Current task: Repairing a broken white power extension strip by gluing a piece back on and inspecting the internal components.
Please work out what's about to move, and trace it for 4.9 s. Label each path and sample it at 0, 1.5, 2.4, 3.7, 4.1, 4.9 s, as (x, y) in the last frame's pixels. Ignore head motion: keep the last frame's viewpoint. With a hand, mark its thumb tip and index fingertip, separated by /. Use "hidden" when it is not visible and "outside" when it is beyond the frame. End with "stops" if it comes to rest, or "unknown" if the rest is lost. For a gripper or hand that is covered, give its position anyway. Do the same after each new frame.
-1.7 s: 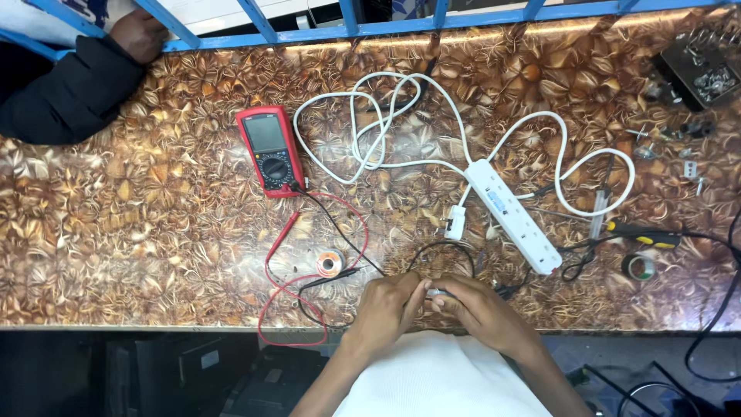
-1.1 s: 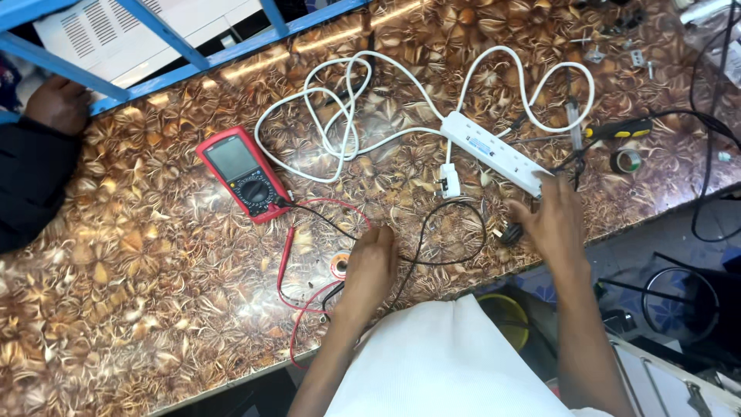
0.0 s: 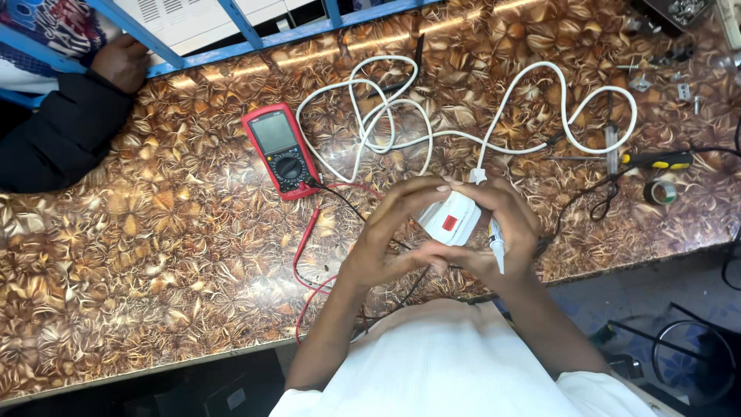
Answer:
white power extension strip: (447, 217) (438, 189) (424, 185) (429, 190) stops
small glue tube: (497, 244) (532, 209) (533, 213) (517, 208) (519, 207) (511, 209)
left hand: (449, 268)/(443, 192) (469, 196)/(476, 174) (465, 191)/(464, 178) (468, 197)/(465, 182) stops
right hand: (425, 246)/(455, 187) (506, 196)/(503, 177) (529, 211)/(531, 200) (510, 205)/(504, 202) (514, 203)/(508, 200) (502, 205)/(506, 200)

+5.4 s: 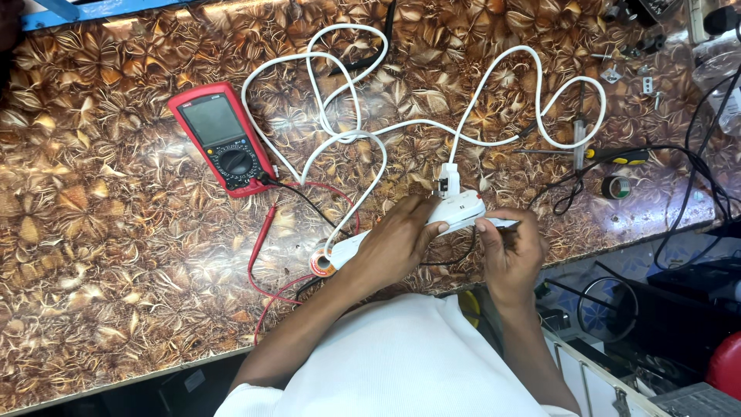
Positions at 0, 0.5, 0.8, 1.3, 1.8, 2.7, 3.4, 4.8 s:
small glue tube: (497, 224) (492, 218) (494, 216) (499, 215) (501, 216) (503, 217) (511, 218) (522, 240)
left hand: (443, 226)/(439, 206) (444, 227)/(438, 204) (444, 228)/(439, 204) (445, 228)/(440, 203) (445, 229)/(439, 205) (446, 230)/(440, 204) (447, 232)/(440, 204) (458, 250)/(452, 211)
right hand: (484, 220)/(487, 214) (482, 215)/(481, 212) (488, 212)/(484, 211) (495, 213)/(489, 208) (500, 213)/(487, 209) (506, 213)/(490, 211) (514, 212)/(498, 212) (528, 237)/(509, 233)

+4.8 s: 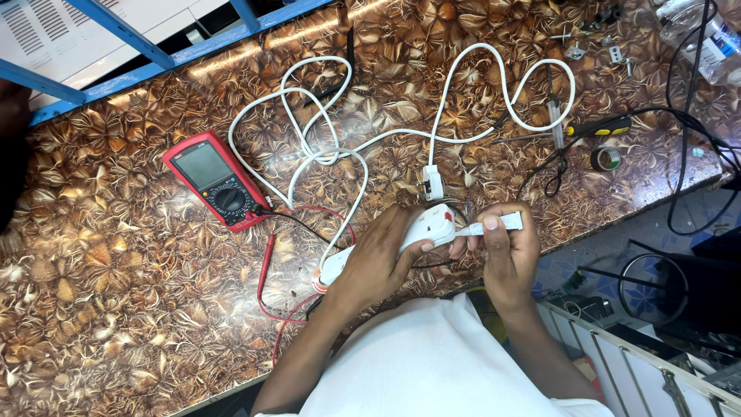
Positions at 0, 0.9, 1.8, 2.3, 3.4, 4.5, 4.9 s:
white power extension strip: (389, 244) (388, 248) (387, 249) (388, 251) (391, 254) (408, 256) (412, 259)
left hand: (431, 245)/(424, 209) (432, 248)/(430, 213) (429, 249)/(430, 214) (429, 251)/(429, 216) (427, 258)/(431, 224) (421, 265)/(433, 229) (421, 270)/(435, 233)
right hand: (496, 221)/(481, 221) (496, 210)/(481, 214) (497, 219)/(481, 222) (497, 220)/(481, 223) (499, 214)/(482, 217) (513, 218)/(493, 219) (510, 223)/(491, 224)

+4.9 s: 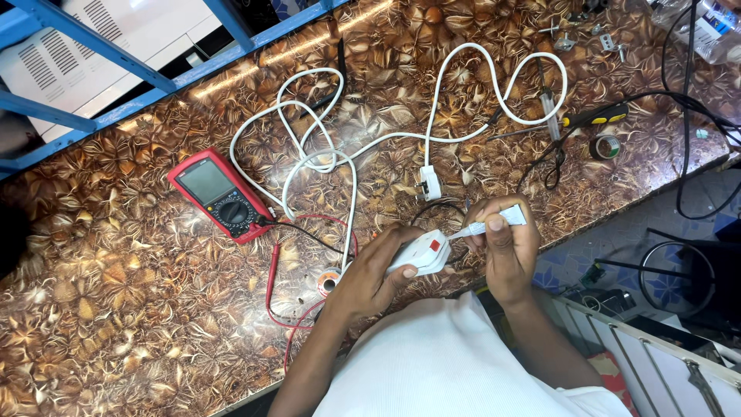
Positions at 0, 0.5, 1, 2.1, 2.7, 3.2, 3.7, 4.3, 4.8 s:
white power extension strip: (405, 258) (405, 258) (406, 258) (381, 293) (403, 281) (397, 275) (393, 273) (393, 268) (393, 264)
small glue tube: (492, 222) (492, 220) (492, 220) (449, 255) (482, 265) (478, 262) (482, 252) (487, 247) (493, 244)
left hand: (413, 268)/(428, 231) (402, 265)/(429, 231) (402, 265)/(429, 230) (356, 297)/(401, 262) (383, 289)/(421, 248) (390, 281)/(423, 240) (397, 277)/(426, 237) (406, 269)/(429, 232) (410, 263)/(432, 229)
right hand: (498, 216)/(481, 219) (499, 216)/(482, 218) (496, 215)/(480, 217) (458, 248)/(442, 246) (491, 262)/(475, 259) (488, 257)/(472, 256) (488, 243)/(471, 247) (494, 235)/(476, 241) (497, 233)/(481, 238)

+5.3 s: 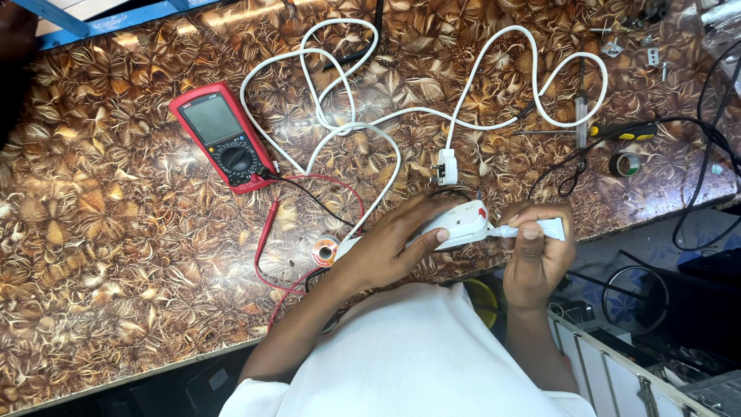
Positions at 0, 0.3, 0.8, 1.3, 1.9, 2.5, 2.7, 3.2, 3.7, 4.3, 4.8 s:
white power extension strip: (417, 234) (406, 229) (393, 229) (393, 230) (389, 233) (399, 234) (402, 233) (373, 203) (366, 211) (381, 222) (381, 222)
small glue tube: (528, 229) (516, 223) (504, 220) (491, 226) (502, 223) (518, 218) (524, 214) (528, 190) (510, 200) (511, 206) (504, 243)
left hand: (443, 232)/(461, 200) (449, 215)/(459, 189) (444, 212)/(452, 190) (445, 211)/(451, 191) (443, 210)/(447, 192) (445, 215)/(447, 195) (445, 217)/(448, 195) (414, 201)/(410, 173) (406, 199)/(404, 174) (393, 222)/(413, 209) (426, 230)/(425, 223)
right hand: (536, 224)/(515, 223) (528, 216)/(510, 216) (514, 214)/(500, 213) (500, 218)/(490, 213) (509, 217)/(498, 211) (530, 212)/(515, 208) (535, 208)/(521, 204) (535, 189)/(524, 176) (516, 200)/(507, 187) (518, 205)/(511, 194) (502, 242)/(496, 229)

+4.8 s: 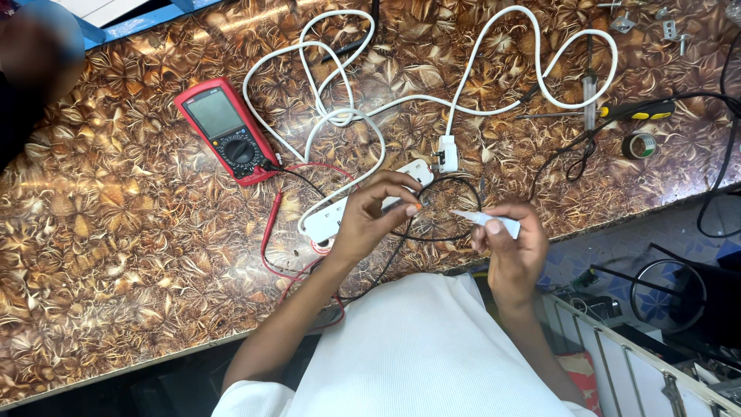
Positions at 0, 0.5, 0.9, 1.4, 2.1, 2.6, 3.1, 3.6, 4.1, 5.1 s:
white power extension strip: (367, 203) (367, 203) (367, 203) (367, 203) (370, 200) (322, 177) (330, 216) (318, 212) (303, 228) (314, 239)
small glue tube: (490, 221) (464, 235) (455, 236) (455, 233) (519, 165) (442, 127) (383, 96) (355, 100) stops
small orange glue cap: (417, 206) (418, 220) (419, 217) (420, 221) (497, 143) (423, 108) (366, 91) (331, 92) stops
left hand: (416, 213)/(416, 206) (416, 221)/(422, 215) (417, 219)/(420, 213) (418, 222)/(421, 213) (405, 197)/(400, 167) (357, 180)/(334, 143) (290, 211)/(309, 180) (310, 219)/(313, 185) (275, 232)/(291, 199) (305, 253)/(320, 220)
right hand: (493, 223)/(488, 211) (472, 237)/(460, 224) (460, 238)/(449, 223) (459, 233)/(446, 223) (513, 167)/(518, 154) (444, 136)/(448, 127) (393, 107)/(390, 97) (320, 225)/(324, 193) (318, 240)/(312, 213) (326, 246)/(329, 222)

